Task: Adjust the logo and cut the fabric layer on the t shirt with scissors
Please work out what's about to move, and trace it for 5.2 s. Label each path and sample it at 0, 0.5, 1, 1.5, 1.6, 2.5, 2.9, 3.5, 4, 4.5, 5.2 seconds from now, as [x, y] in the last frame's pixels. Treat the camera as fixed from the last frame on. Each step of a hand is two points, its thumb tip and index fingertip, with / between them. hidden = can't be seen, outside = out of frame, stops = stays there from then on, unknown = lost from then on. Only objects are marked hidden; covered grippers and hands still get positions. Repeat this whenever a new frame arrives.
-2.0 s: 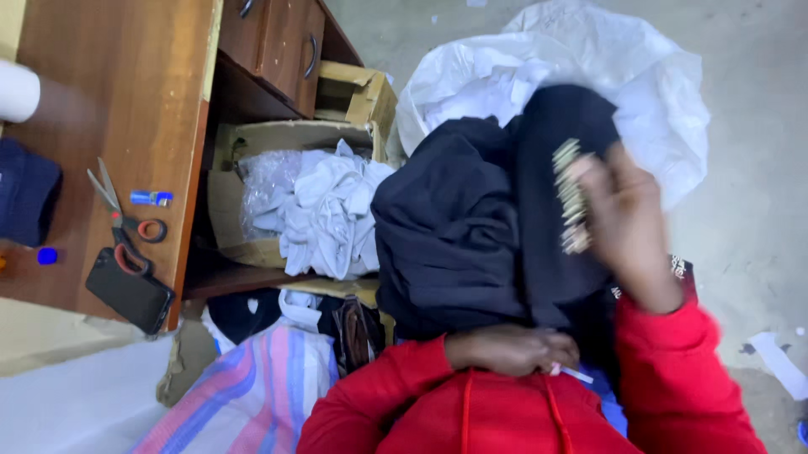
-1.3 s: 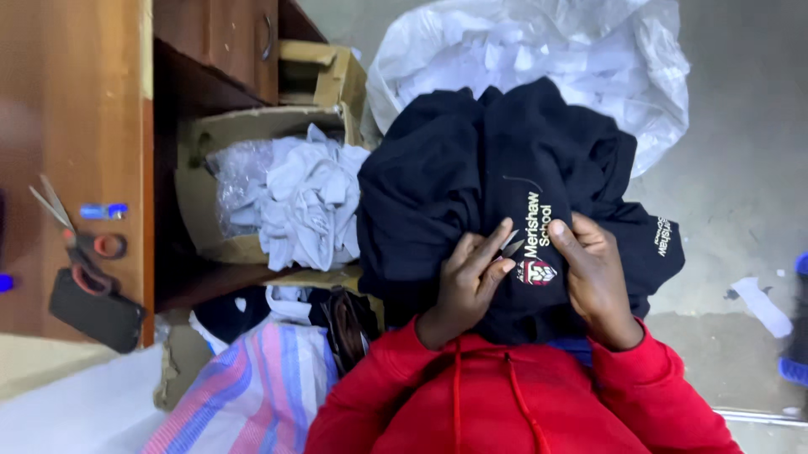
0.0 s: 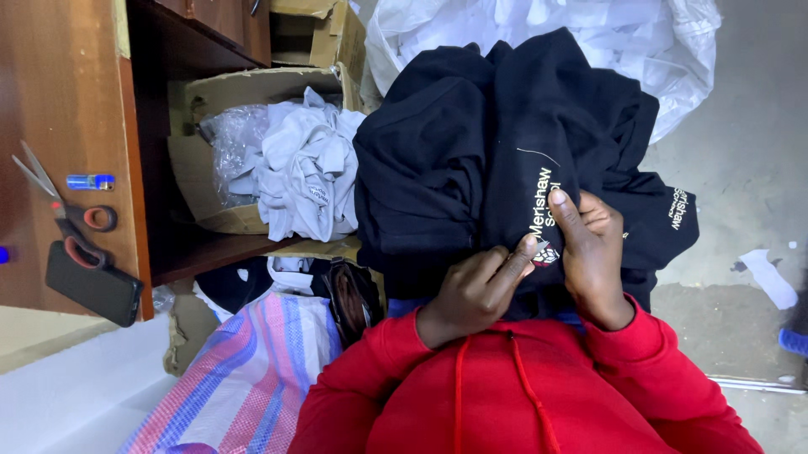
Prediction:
left hand: [531, 264]/[540, 242] [525, 264]/[527, 237] [525, 277]/[528, 245] [533, 282]/[541, 252] [533, 282]/[541, 252] [535, 284]/[542, 251] [535, 284]/[544, 252] [530, 274]/[542, 248] [527, 268]/[543, 248] [527, 267]/[542, 247] [528, 278]/[538, 252]
right hand: [563, 195]/[556, 214] [562, 196]/[555, 214] [570, 192]/[560, 214] [567, 178]/[555, 212] [567, 178]/[555, 212] [565, 179]/[554, 213] [565, 179]/[553, 211] [557, 179]/[541, 205] stops

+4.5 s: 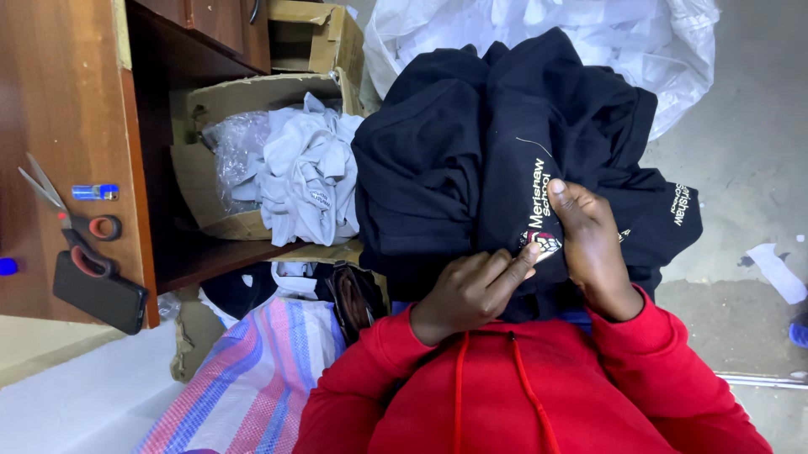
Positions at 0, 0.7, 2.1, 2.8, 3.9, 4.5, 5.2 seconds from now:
small pink thread snips: [533, 257] [535, 260] [532, 260] [532, 260] [525, 257] [527, 256] [515, 248]
left hand: [525, 266]/[540, 246] [527, 277]/[536, 250] [527, 278]/[536, 248] [526, 275]/[536, 247] [519, 269]/[531, 243] [520, 270]/[535, 243] [512, 261]/[524, 234]

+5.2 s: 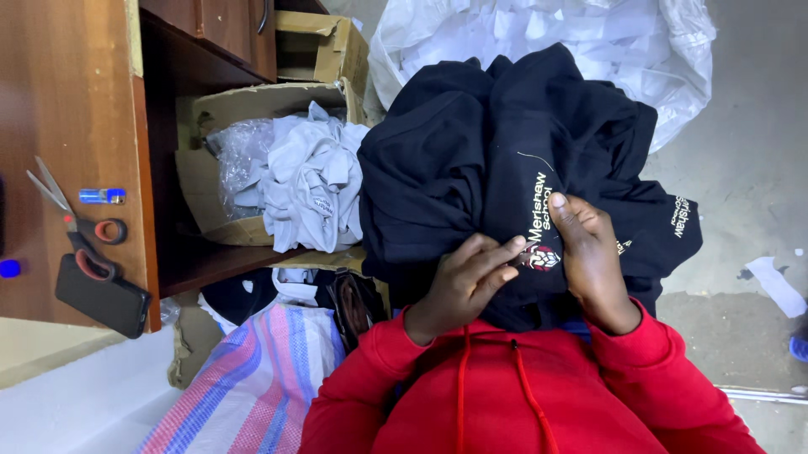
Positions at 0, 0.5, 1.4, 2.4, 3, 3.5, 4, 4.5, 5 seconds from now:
left hand: [515, 270]/[526, 243] [523, 271]/[533, 254] [521, 285]/[526, 260] [518, 279]/[519, 256] [519, 273]/[519, 251] [518, 268]/[523, 238] [510, 266]/[520, 243] [502, 268]/[516, 253] [500, 267]/[519, 254]
right hand: [555, 193]/[541, 218] [553, 193]/[545, 222] [539, 213]/[547, 218] [551, 217]/[562, 228] [550, 218]/[561, 227] [556, 203]/[558, 210] [558, 204]/[558, 207] [555, 211]/[555, 213] [552, 212]/[552, 215]

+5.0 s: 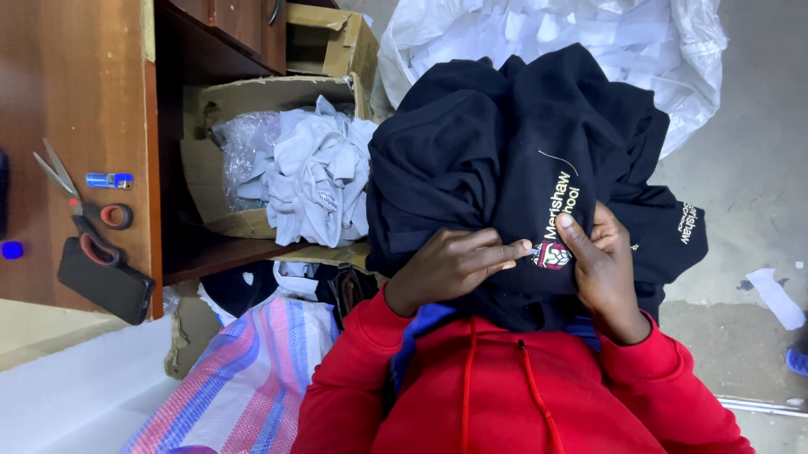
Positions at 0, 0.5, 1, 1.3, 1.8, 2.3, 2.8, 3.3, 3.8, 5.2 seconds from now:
small pink thread snips: [519, 255] [516, 253] [515, 256] [516, 256] [519, 255] [515, 253] [517, 256] [515, 256] [517, 255] [518, 288]
left hand: [510, 265]/[530, 252] [511, 265]/[523, 250] [509, 266]/[523, 252] [510, 266]/[522, 251] [512, 268]/[525, 251] [510, 260]/[533, 244] [508, 265]/[529, 250] [508, 265]/[528, 247] [511, 264]/[532, 245] [525, 303]/[515, 295]

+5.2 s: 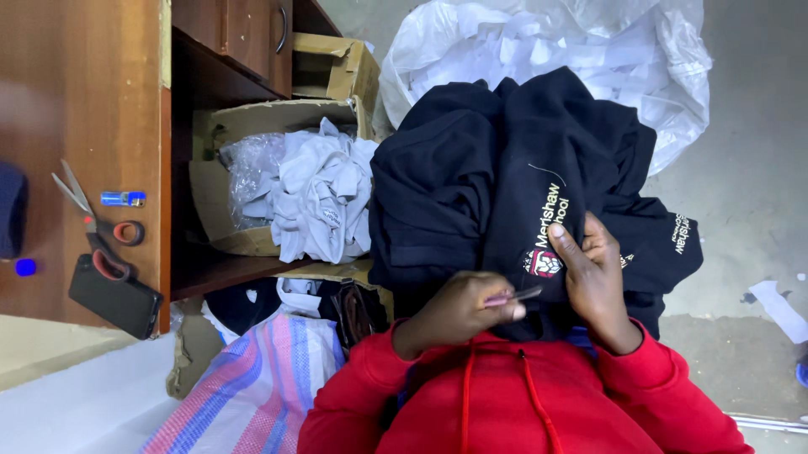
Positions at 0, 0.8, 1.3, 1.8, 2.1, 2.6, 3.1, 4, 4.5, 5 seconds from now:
small pink thread snips: [514, 296] [497, 289] [466, 283] [459, 194] [526, 210] [535, 216] [533, 222] [536, 212] stops
left hand: [520, 311]/[511, 304] [521, 293]/[523, 301] [482, 296]/[477, 301] [482, 194]/[488, 188] [537, 235]/[526, 177] [535, 230]/[543, 193] [538, 231]/[547, 199] [533, 224]/[548, 195] [533, 226]/[549, 196] [523, 225]/[538, 198]
right hand: [559, 222]/[557, 229] [557, 223]/[556, 233] [575, 222]/[572, 223] [575, 228]/[557, 228] [574, 224]/[555, 213] [570, 217]/[553, 220] [572, 219]/[556, 223] [554, 236]/[549, 215] stops

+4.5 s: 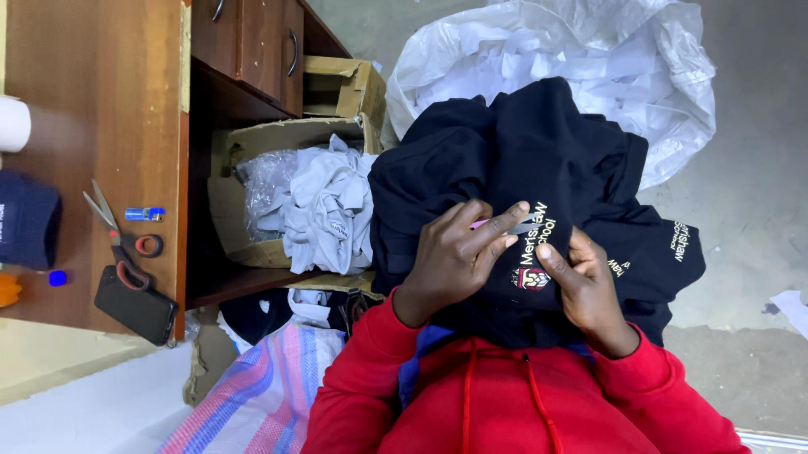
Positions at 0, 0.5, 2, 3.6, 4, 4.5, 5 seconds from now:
black t-shirt with embroidered school logo: [520, 212] [519, 212] [546, 209] [499, 226] [498, 219] [492, 232] [506, 230]
small pink thread snips: [513, 227] [511, 225] [472, 272] hidden [431, 184] [419, 223] [439, 208]
left hand: [513, 238]/[527, 210] [505, 237]/[517, 211] [501, 271]/[518, 258] [512, 170]/[521, 159] [459, 186]/[470, 193] [457, 219]/[464, 218] [467, 208]/[489, 202]
right hand: [538, 243]/[532, 226] [535, 247]/[528, 227] [622, 214]/[622, 225] [667, 228]/[649, 171] [522, 210]/[528, 182] [583, 289]/[649, 207] [591, 191]/[593, 178]

